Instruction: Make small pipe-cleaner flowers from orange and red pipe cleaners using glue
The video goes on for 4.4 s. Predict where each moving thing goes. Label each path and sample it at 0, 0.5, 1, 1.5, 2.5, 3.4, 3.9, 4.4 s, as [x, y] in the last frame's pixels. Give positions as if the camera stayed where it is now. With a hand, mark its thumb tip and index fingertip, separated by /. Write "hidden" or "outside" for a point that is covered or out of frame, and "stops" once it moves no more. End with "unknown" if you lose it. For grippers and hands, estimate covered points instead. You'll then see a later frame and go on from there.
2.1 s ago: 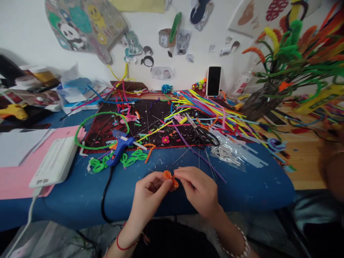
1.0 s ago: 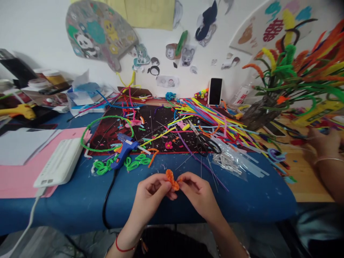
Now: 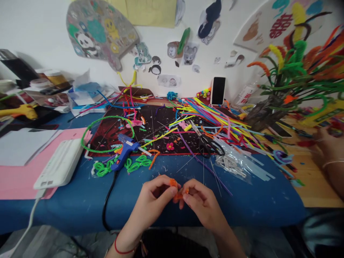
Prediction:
orange pipe cleaner with petal loops: [176, 189] [172, 189] [166, 195] [171, 193] [172, 194] [175, 197] stops
left hand: [175, 187]/[178, 186] [168, 182]/[167, 197] [165, 190]/[168, 197] [156, 182]/[158, 171] [168, 190]/[170, 189] [171, 191]/[171, 194] stops
right hand: [183, 194]/[184, 198] [174, 193]/[175, 186] [170, 200]/[170, 208] [172, 193]/[173, 205] [173, 192]/[169, 199] [178, 197]/[177, 208] stops

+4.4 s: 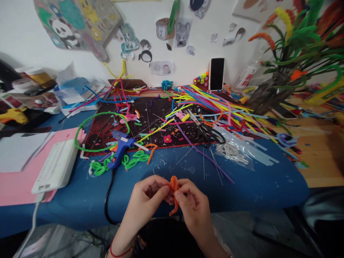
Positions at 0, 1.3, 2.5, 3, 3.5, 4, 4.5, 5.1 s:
orange pipe cleaner with petal loops: [174, 191] [172, 187] [170, 182] [176, 186] [177, 184] [177, 183] [175, 187] [179, 185]
left hand: [171, 186]/[170, 188] [170, 188]/[174, 188] [170, 184]/[173, 188] [173, 181]/[174, 181] [173, 181]/[175, 175] [172, 184]/[173, 172] [171, 182]/[180, 171] [177, 180]/[179, 162]
right hand: [177, 191]/[177, 202] [175, 191]/[178, 200] [173, 185]/[170, 180] [177, 177]/[175, 181] [179, 174]/[175, 177] [179, 175]/[176, 181] [178, 174]/[176, 179] [181, 174]/[180, 181]

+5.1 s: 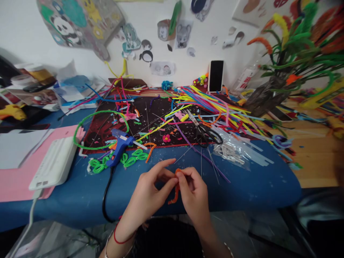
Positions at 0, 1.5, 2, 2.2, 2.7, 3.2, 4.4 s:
orange pipe cleaner with petal loops: [177, 183] [172, 175] [171, 175] [171, 175] [171, 173] [178, 159] [172, 163]
left hand: [175, 178]/[177, 161] [172, 169]/[168, 162] [172, 170]/[169, 163] [171, 170]/[168, 163] [170, 168]/[168, 163] [170, 165]/[171, 164] [169, 164]/[172, 167]

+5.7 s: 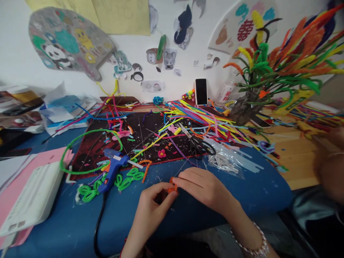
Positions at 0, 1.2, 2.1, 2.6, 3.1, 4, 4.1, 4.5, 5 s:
left hand: [175, 192]/[176, 193] [167, 187]/[166, 186] [168, 187]/[168, 185] [163, 188]/[169, 184] [165, 189]/[168, 179] [170, 194]/[169, 188] [168, 192]/[168, 188] [166, 190]/[162, 185] [167, 189]/[164, 180]
right hand: [182, 186]/[174, 182] [174, 191]/[168, 186] [175, 192]/[172, 192] [174, 185]/[175, 192] [176, 190]/[176, 193] [173, 191]/[170, 189] [174, 193]/[168, 188] [174, 194]/[165, 187] [173, 194]/[168, 194]

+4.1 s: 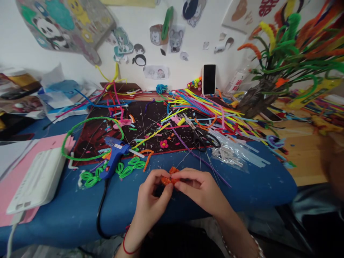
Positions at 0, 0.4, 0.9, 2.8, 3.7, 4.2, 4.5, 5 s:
orange pipe cleaner with petal loops: [170, 177] [169, 178] [169, 174] hidden hidden hidden [166, 134] [166, 140]
left hand: [169, 182]/[169, 178] [167, 180]/[163, 175] [168, 179]/[165, 170] unknown
right hand: [175, 184]/[170, 178] [175, 185]/[166, 177] [174, 185]/[169, 184] [176, 146]/[181, 151] unknown

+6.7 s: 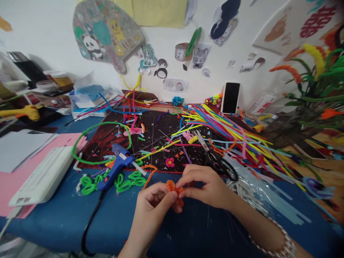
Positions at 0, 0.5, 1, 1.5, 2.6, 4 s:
orange pipe cleaner with petal loops: [173, 188] [175, 191] [173, 183] [170, 183] [165, 194] [170, 184]
left hand: [178, 191]/[176, 201] [179, 194]/[180, 203] [177, 186]/[175, 185] [175, 186]/[169, 182] [169, 193]/[163, 190] [168, 188]/[166, 187]
right hand: [178, 195]/[175, 190] [183, 199]/[178, 193] [176, 183]/[173, 184] [174, 183]/[172, 181] [184, 178]/[179, 189] [176, 186]/[172, 187]

